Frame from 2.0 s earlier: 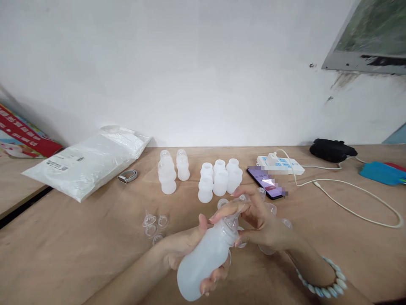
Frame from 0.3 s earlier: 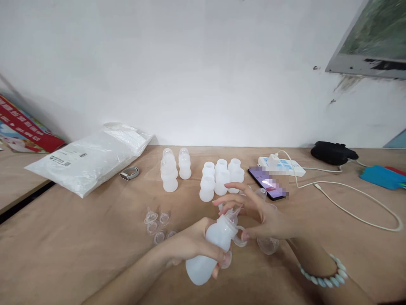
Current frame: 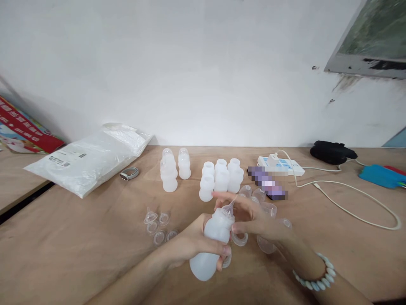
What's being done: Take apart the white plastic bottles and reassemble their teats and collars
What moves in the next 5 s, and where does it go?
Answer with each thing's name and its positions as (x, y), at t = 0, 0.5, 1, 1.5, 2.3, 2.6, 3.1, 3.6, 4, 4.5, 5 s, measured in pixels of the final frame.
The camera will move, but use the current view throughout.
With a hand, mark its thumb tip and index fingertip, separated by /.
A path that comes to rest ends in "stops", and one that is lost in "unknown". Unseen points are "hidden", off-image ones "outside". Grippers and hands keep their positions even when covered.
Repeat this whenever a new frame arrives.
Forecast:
white plastic bottle: (210, 247) (217, 226) (210, 213) (210, 215) (214, 222) (210, 216) (189, 176) stops
translucent collar with teat: (225, 214) (229, 216) (224, 206) (225, 206) (227, 216) (221, 208) (190, 162) (183, 162) stops
clear dome cap: (246, 192) (246, 192) (241, 203) (249, 184) (233, 215) (225, 207) (191, 159) (183, 158) (186, 160) stops
translucent screw collar: hidden hidden (228, 215) (228, 215) (228, 215) (228, 215) (228, 215) (228, 215) (228, 215) (225, 209) (223, 202)
clear silicone teat: (189, 238) (189, 238) (189, 238) (189, 238) (189, 238) (189, 238) (189, 238) (189, 238) (189, 238) (197, 225) (205, 206)
left hand: (235, 257)/(228, 244) (218, 233)/(217, 227) (205, 217)/(208, 210) (204, 220)/(207, 214) (212, 229)/(213, 220) (212, 223)/(210, 216) (149, 178)/(143, 169) (142, 175)/(140, 170) (196, 242)/(197, 234) (197, 231)/(200, 231) (211, 214)/(210, 204)
right hand: (232, 231)/(216, 202) (216, 221)/(230, 216) (233, 200)/(231, 191) (245, 188)/(243, 179) (227, 230)/(222, 212) (217, 222)/(213, 209) (193, 169)/(195, 168) (184, 167)/(189, 154) (229, 202)/(226, 203) (228, 213)/(228, 215) (224, 199)/(216, 193)

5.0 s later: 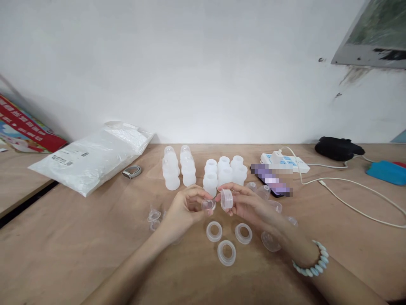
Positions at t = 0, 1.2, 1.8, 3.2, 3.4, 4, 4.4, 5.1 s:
translucent screw collar: (226, 200) (215, 207) (215, 211) (214, 208) (215, 209) (215, 210) (212, 210) (212, 216)
clear silicone teat: (209, 204) (213, 208) (216, 211) (215, 211) (216, 211) (216, 212) (213, 213) (213, 218)
left hand: (215, 212)/(213, 202) (208, 210)/(219, 210) (215, 209)/(216, 209) (210, 208)/(218, 207) (213, 207)/(217, 206) (213, 213)/(218, 211) (206, 213)/(211, 214) (199, 219)/(209, 214)
right hand: (228, 197)/(219, 191) (218, 208)/(211, 201) (213, 212)/(212, 218) (218, 209)/(214, 211) (219, 209)/(214, 210) (218, 208)/(219, 214) (219, 213)/(215, 216) (217, 221)/(218, 228)

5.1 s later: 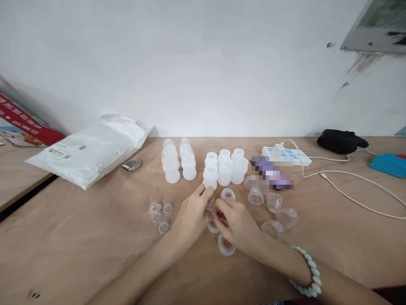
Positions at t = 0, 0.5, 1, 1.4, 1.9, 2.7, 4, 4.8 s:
white plastic bottle: (210, 178) (210, 178) (210, 178) (210, 176) (221, 199) (198, 188) (214, 201) (214, 200)
clear dome cap: (256, 197) (256, 197) (256, 197) (256, 197) hidden hidden hidden (238, 179)
translucent screw collar: (213, 208) (215, 203) (216, 199) (238, 177) (236, 176) (208, 171) (225, 189) (229, 186)
clear silicone teat: (213, 209) (217, 206) (216, 203) (238, 175) (240, 171) hidden (231, 185) (234, 181)
left hand: (200, 211)/(209, 206) (212, 203)/(219, 204) (212, 195)/(214, 199) (215, 182)/(210, 165) (234, 206)/(232, 185) (212, 187)/(203, 176) (220, 207)/(215, 193) (224, 207)/(217, 192)
right hand: (217, 212)/(218, 220) (221, 201)/(221, 205) (215, 198)/(211, 191) (241, 175)/(242, 166) (239, 187)/(259, 168) (239, 174)/(234, 193) unknown

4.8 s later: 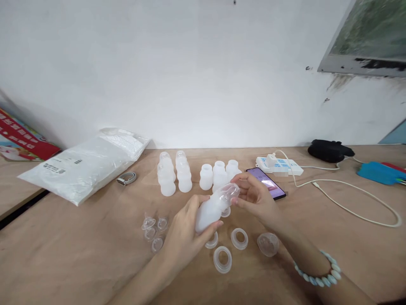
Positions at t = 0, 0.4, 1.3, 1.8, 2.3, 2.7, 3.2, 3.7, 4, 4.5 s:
white plastic bottle: (185, 180) (185, 180) (185, 180) (185, 180) (185, 180) (185, 180) (185, 180) (190, 159) (193, 150) (186, 178)
white plastic bottle: (209, 213) (208, 214) (183, 196) (179, 203) (187, 207) (185, 199) (185, 195) (183, 193) (182, 194) (180, 190)
translucent collar with teat: (183, 167) (183, 167) (183, 167) (183, 167) (183, 167) hidden hidden hidden (205, 141) hidden
clear dome cap: (183, 163) (183, 163) (183, 163) (183, 163) (183, 163) hidden hidden hidden (208, 138) hidden
clear dome cap: (230, 192) (231, 196) (194, 178) (190, 184) (202, 198) (183, 179) (184, 179) (183, 179) (182, 178) (178, 176)
translucent screw collar: (223, 199) (223, 202) (190, 183) (187, 188) (197, 201) (183, 186) (184, 184) (183, 184) (182, 184) (179, 182)
clear silicone teat: (228, 194) (228, 197) (194, 178) (190, 184) (202, 198) hidden hidden hidden hidden hidden
left hand: (218, 220)/(212, 205) (223, 223)/(217, 206) (190, 199)/(184, 188) (178, 198)/(176, 186) (184, 214)/(193, 198) (186, 206)/(185, 181) (184, 202)/(180, 173) (188, 198)/(182, 175) (186, 193)/(180, 174) (188, 191)/(166, 164)
right hand: (230, 200)/(233, 185) (226, 207)/(223, 191) (222, 198)/(221, 179) (226, 195)/(224, 189) (225, 196)/(223, 193) (229, 193)/(226, 192) (216, 148)/(209, 149) unknown

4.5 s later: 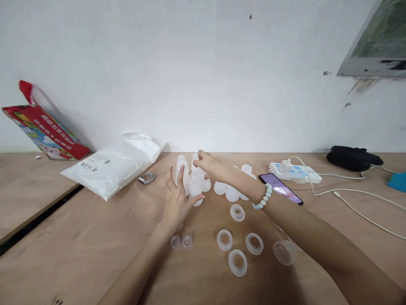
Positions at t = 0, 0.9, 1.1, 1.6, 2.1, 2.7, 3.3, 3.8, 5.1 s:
translucent screw collar: (237, 212) (237, 212) (237, 212) (237, 211) (237, 217) (237, 210) (233, 212) (234, 213) (230, 221)
clear silicone teat: (187, 241) (187, 241) (187, 241) (199, 226) (211, 211) (218, 202) (231, 213) (233, 214) (234, 222)
translucent screw collar: hidden hidden hidden (237, 215) (237, 222) (241, 230) stops
left hand: (203, 192)/(184, 166) (197, 195)/(176, 169) (194, 188)/(178, 165) (185, 241)/(190, 245) (215, 212)/(217, 212) (222, 201)/(215, 209) (233, 220)/(237, 220) (236, 220)/(235, 226) (243, 235)/(237, 214)
right hand: (208, 175)/(197, 168) (202, 174)/(191, 162) (212, 169)/(204, 157) (244, 214)/(238, 210) (239, 228)/(236, 219) (234, 222)/(232, 204) (230, 220)/(235, 213) (230, 219)/(236, 214) (229, 219)/(238, 236)

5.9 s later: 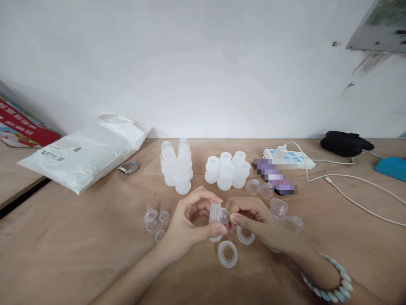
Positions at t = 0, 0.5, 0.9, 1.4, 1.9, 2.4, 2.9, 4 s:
white plastic bottle: (212, 170) (212, 170) (212, 170) (212, 170) (212, 170) (213, 168) (221, 234) (223, 239)
translucent screw collar: (216, 219) (223, 210) (220, 206) (223, 206) (247, 180) (252, 179) (236, 195) (242, 211)
clear silicone teat: (225, 218) (224, 209) (219, 204) (223, 204) (248, 177) (253, 177) (241, 187) (248, 204)
left hand: (226, 229)/(223, 204) (220, 209)/(231, 195) (220, 209)/(226, 196) (223, 209)/(227, 198) (216, 190)/(215, 166) (215, 173)/(214, 158) (228, 220)/(233, 196) (229, 230)/(234, 217)
right hand: (229, 215)/(234, 232) (225, 201)/(218, 205) (225, 199)/(222, 203) (226, 198)/(228, 203) (255, 177)/(260, 175) (260, 176)/(264, 172) (246, 206)/(254, 181) (238, 230)/(238, 209)

